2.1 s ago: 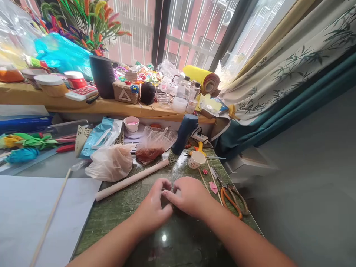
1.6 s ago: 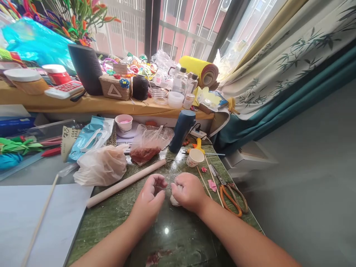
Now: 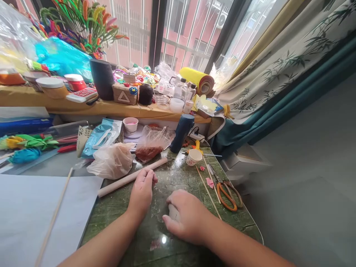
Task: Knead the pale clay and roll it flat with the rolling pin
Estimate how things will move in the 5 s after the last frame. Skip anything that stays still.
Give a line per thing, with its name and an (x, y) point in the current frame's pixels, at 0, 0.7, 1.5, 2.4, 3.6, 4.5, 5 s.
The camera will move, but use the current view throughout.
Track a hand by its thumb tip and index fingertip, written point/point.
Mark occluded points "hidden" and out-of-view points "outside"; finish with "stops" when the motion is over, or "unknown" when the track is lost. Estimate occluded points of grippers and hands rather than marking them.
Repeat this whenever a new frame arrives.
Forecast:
pale clay lump: (174, 213) (175, 215) (175, 196) (175, 203) (172, 210) (174, 209) (175, 208)
left hand: (152, 170)/(154, 179) (154, 169)/(157, 179) (156, 171)/(158, 178) (164, 176)/(163, 182) (165, 179)/(166, 185) (160, 174)/(163, 180) (161, 174)/(163, 182)
right hand: (165, 219)/(167, 210) (161, 200)/(171, 205) (173, 191)/(178, 198) (169, 212)/(169, 191) (169, 192)/(170, 199) (177, 189)/(174, 189) (170, 208)/(167, 198)

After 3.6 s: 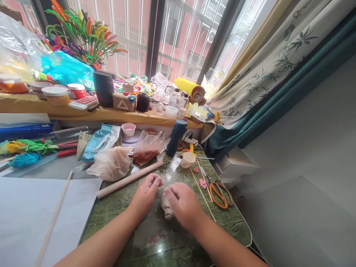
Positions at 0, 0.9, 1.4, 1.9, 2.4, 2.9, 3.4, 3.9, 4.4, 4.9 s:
pale clay lump: (167, 205) (169, 205) (170, 205) (168, 205) (166, 206) (154, 201) (166, 198) (185, 178) (174, 190) (171, 205)
left hand: (161, 178)/(161, 184) (156, 174)/(159, 180) (157, 174)/(159, 182) (153, 174)/(156, 180) (156, 175)/(159, 181) (146, 171)/(154, 176) (151, 174)/(158, 179) (153, 174)/(158, 181) (172, 199)/(170, 183) (166, 189)/(169, 179)
right hand: (165, 190)/(165, 196) (172, 188)/(169, 188) (166, 205)/(163, 196) unknown

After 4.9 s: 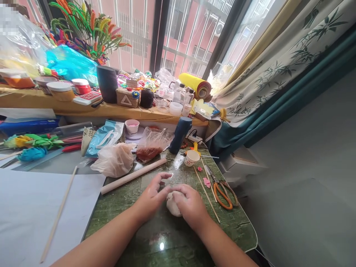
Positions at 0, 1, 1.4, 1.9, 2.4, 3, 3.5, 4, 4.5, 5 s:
pale clay lump: (174, 204) (173, 206) (171, 211) (171, 203) (181, 199) (163, 202) (179, 199) (173, 200) (177, 198) (177, 199)
left hand: (169, 188)/(172, 178) (167, 179)/(168, 177) (166, 178)/(168, 180) (164, 176)/(166, 178) (164, 176)/(166, 180) (165, 177)/(168, 180) (181, 218)/(180, 183) (179, 218)/(180, 188) (180, 220)/(177, 181) (181, 221)/(179, 187)
right hand: (176, 195)/(171, 191) (171, 212)/(170, 194) (172, 229)/(171, 191) (179, 216)/(168, 190) (181, 194)/(180, 184) (161, 205)/(160, 199) (189, 179)/(185, 183) (179, 173)/(193, 190) (203, 161)/(214, 178) (188, 171)/(192, 184)

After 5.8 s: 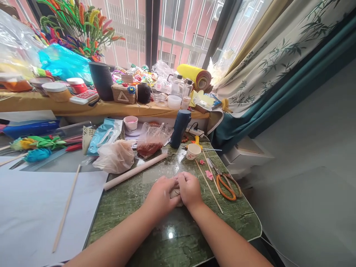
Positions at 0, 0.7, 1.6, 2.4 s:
left hand: (178, 197)/(181, 195) (171, 195)/(167, 197) (175, 206)/(182, 193) (177, 193)/(173, 189)
right hand: (178, 175)/(174, 183) (173, 188)/(177, 190) (177, 193)/(175, 185) (174, 175)/(181, 187)

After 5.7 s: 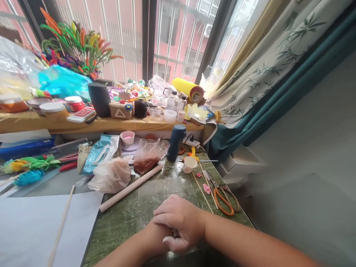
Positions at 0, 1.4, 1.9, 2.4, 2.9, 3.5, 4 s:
pale clay lump: (175, 234) (168, 198) (164, 194) (158, 192) (156, 191) (163, 203) (165, 203)
left hand: (185, 239)/(184, 207) (176, 204)/(170, 186) (170, 193)/(165, 182) (159, 184)/(159, 178) (153, 181)/(157, 177) (164, 192)/(166, 184) (169, 197)/(172, 186)
right hand: (164, 249)/(152, 226) (179, 202)/(173, 194) (174, 223)/(175, 199) (180, 203)/(179, 203) (179, 203)/(178, 206) (169, 197)/(171, 194) (169, 199)/(170, 184)

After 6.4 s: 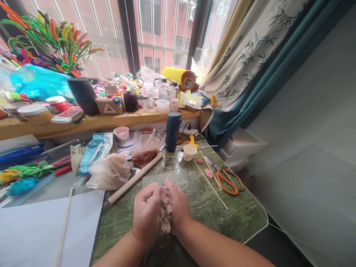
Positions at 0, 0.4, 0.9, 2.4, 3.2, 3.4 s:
pale clay lump: (165, 212) (175, 199) (190, 190) (188, 186) (185, 204) (184, 203)
left hand: (162, 186)/(163, 207) (142, 172)/(144, 185) (157, 177)/(160, 177) (171, 182)/(164, 183) (193, 232)/(194, 191) (188, 216)/(190, 190)

